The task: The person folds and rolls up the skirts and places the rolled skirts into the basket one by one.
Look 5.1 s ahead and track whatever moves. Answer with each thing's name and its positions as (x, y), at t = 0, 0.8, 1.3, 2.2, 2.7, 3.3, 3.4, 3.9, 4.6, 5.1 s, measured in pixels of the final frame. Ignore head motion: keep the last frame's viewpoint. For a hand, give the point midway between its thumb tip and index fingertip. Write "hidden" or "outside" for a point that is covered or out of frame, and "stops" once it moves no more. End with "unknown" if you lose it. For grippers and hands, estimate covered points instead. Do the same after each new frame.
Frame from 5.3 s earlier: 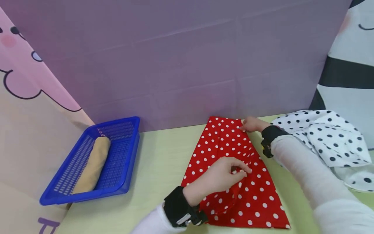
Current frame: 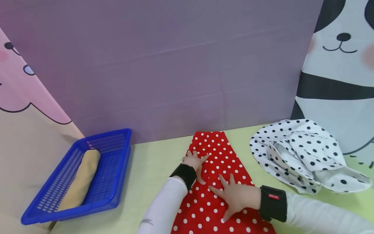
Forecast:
red skirt with white polka dots: (216, 181) (207, 178) (205, 170) (204, 170) (204, 171) (204, 172) (204, 174) (206, 178) (208, 179) (213, 177)
left hand: (206, 168) (190, 175) (193, 175) (168, 167) (169, 172) (188, 197) (190, 199) (191, 222) (191, 196) (202, 195)
right hand: (217, 205) (222, 183) (224, 167) (219, 199) (225, 194) (231, 178) (229, 176) (225, 174) (229, 182) (230, 162)

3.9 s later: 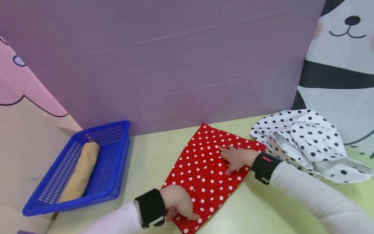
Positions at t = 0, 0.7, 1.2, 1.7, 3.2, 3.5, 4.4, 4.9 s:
red skirt with white polka dots: (206, 170) (207, 171) (213, 169) (218, 168) (217, 164) stops
left hand: (190, 213) (190, 188) (202, 187) (201, 190) (200, 175) (207, 184) (218, 213) (218, 215)
right hand: (225, 166) (229, 174) (230, 154) (239, 174) (238, 166) (240, 197) (239, 211) (239, 212)

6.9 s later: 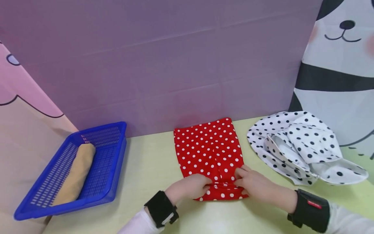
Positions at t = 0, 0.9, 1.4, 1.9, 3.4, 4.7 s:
red skirt with white polka dots: (211, 161) (209, 158) (208, 158) (208, 154) (207, 151) (204, 151)
left hand: (212, 191) (215, 197) (216, 198) (216, 187) (218, 179) (219, 171)
right hand: (238, 192) (236, 185) (235, 182) (231, 183) (229, 173) (222, 175)

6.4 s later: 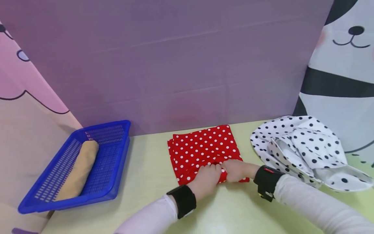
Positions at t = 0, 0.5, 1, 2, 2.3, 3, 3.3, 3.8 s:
red skirt with white polka dots: (206, 156) (205, 156) (203, 157) (209, 161) (207, 161) (204, 159) (203, 160) (211, 163)
left hand: (219, 179) (218, 181) (217, 181) (212, 182) (212, 183) (211, 182) (211, 182) (212, 177)
right hand: (224, 179) (225, 181) (221, 173) (221, 184) (221, 184) (219, 175) (216, 177) (220, 181)

